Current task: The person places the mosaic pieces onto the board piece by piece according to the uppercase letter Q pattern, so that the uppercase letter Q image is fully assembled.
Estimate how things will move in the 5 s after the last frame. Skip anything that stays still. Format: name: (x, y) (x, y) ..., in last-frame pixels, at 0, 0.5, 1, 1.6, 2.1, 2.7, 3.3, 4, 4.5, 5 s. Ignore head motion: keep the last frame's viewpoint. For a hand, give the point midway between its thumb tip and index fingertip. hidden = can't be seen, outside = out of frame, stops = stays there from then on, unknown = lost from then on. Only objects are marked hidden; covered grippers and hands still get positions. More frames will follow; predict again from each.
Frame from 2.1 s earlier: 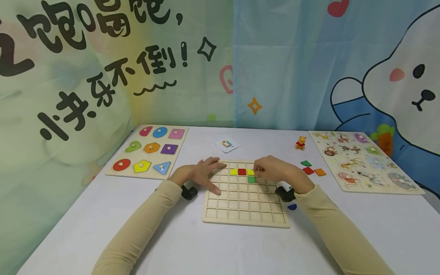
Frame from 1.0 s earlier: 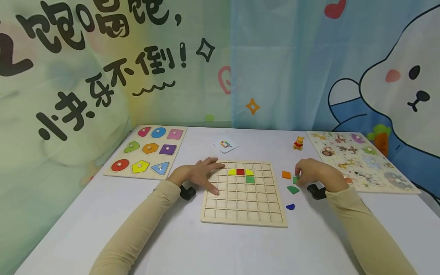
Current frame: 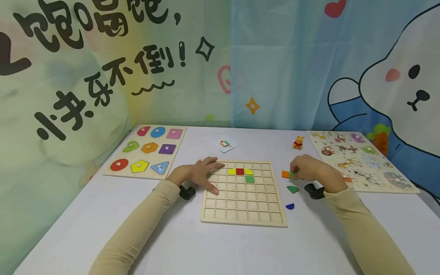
green square tile: (292, 176) (273, 171) (260, 178) (251, 184) stops
right hand: (296, 177) (276, 173) (264, 176) (255, 181) (253, 184) stops

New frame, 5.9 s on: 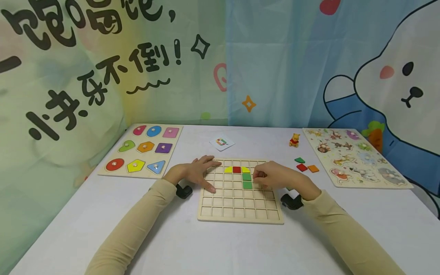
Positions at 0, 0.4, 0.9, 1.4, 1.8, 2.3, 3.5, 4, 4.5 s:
green quarter-circle tile: (300, 160) (300, 160) (300, 160) (300, 160) (300, 160) (302, 163) (288, 163) (271, 172) (253, 187)
right hand: (259, 180) (273, 168) (301, 160) (315, 168) (305, 161) (304, 165) (292, 165) (277, 172) (262, 187)

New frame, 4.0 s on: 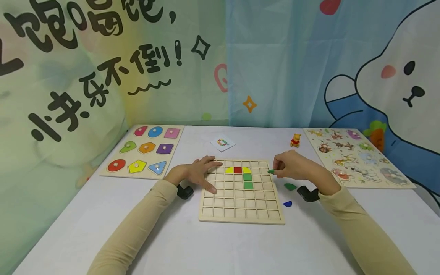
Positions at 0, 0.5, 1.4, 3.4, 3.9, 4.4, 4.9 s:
green quarter-circle tile: (272, 172) (254, 187) (247, 192) stops
red square tile: (296, 166) (296, 166) (296, 166) hidden (293, 167) (288, 165) (269, 166)
right hand: (278, 173) (263, 188) (256, 193) unknown

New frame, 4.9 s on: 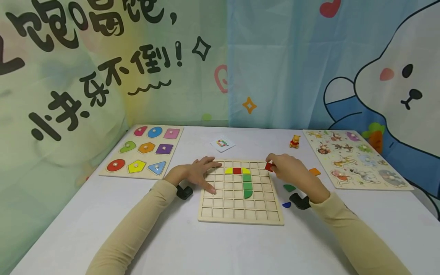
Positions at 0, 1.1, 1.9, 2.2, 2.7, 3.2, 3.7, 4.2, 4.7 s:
red square tile: (269, 167) (239, 193) stops
right hand: (273, 166) (244, 192) (243, 192) (244, 193) (245, 194) (244, 195) (252, 190) (272, 175) (288, 185)

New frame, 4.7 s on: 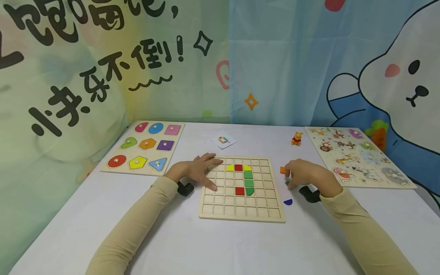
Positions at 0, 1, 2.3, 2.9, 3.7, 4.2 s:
green quarter-circle tile: (288, 183) (282, 180) (237, 186) (229, 190) stops
right hand: (290, 183) (285, 182) (245, 189) (239, 194) (236, 192) (236, 190)

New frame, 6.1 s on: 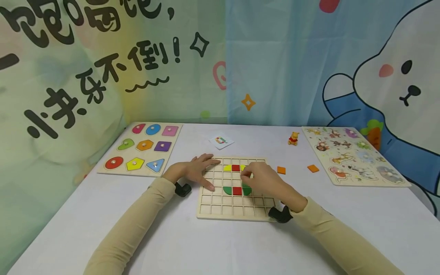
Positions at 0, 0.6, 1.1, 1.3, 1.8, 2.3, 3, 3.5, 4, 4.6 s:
orange square tile: (281, 170) (281, 170) (281, 170) (280, 170) (280, 170) (276, 165) (261, 168) (232, 168) (226, 169) (226, 174)
right hand: (247, 177) (279, 162) (283, 168) (284, 170) (285, 171) (283, 168) (265, 171) (237, 172) (231, 170) (231, 176)

